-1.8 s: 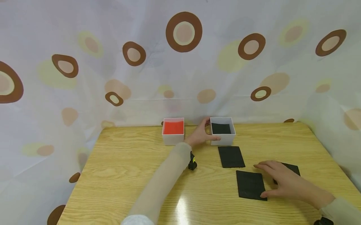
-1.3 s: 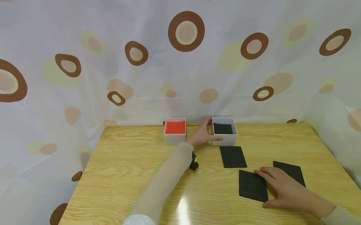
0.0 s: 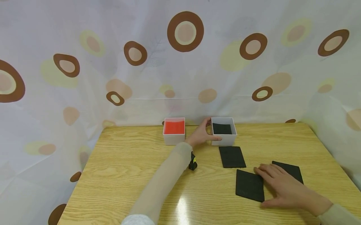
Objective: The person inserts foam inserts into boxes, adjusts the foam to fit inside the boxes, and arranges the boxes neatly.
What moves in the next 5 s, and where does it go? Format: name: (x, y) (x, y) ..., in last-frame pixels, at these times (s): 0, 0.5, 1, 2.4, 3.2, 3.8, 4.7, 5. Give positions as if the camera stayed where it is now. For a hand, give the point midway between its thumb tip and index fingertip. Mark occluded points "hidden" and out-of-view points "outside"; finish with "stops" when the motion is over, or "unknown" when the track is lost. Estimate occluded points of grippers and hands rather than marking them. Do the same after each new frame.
black square foam insert: (250, 186) (249, 186) (249, 184) (231, 126) (224, 126) (223, 127) stops
right hand: (257, 183) (256, 183) (257, 181) (241, 126) (232, 124) (233, 127) (223, 135) (226, 136)

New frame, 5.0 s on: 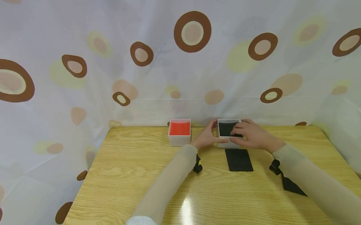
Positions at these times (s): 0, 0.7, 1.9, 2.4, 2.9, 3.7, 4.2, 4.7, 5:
right hand: (233, 138) (222, 135) (242, 126) (254, 136) (250, 155) (246, 159) stops

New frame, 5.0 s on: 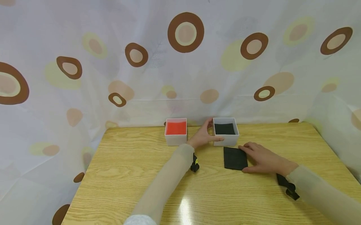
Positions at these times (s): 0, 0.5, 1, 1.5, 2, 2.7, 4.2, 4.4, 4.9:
black square foam insert: (235, 158) (235, 157) (235, 167) (235, 166) (238, 166) (237, 164) (237, 156) (240, 150) (237, 127)
right hand: (242, 157) (242, 156) (241, 154) (239, 166) (241, 164) (242, 162) (246, 157) (249, 151) (247, 130)

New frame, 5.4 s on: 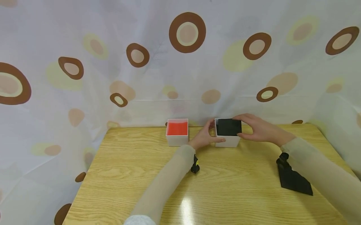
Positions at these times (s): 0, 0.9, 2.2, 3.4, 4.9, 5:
right hand: (237, 127) (232, 137) (221, 133) (232, 134) (293, 174) (296, 177)

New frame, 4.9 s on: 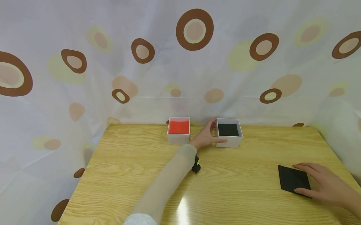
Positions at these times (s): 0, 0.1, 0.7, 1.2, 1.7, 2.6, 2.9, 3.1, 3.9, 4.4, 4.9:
black square foam insert: (294, 181) (294, 181) (295, 180) (297, 179) (297, 178) (282, 151) (272, 142) (263, 135) (233, 127) stops
right hand: (293, 175) (296, 178) (301, 178) (300, 181) (300, 179) (287, 154) (277, 145) (269, 138) (240, 127) stops

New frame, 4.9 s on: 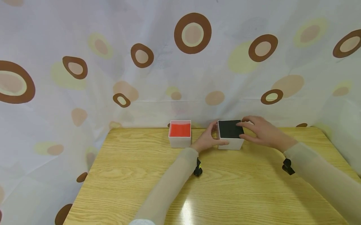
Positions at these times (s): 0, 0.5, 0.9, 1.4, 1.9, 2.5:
right hand: (240, 131) (240, 135) (230, 140) (230, 138) (231, 140) (230, 137)

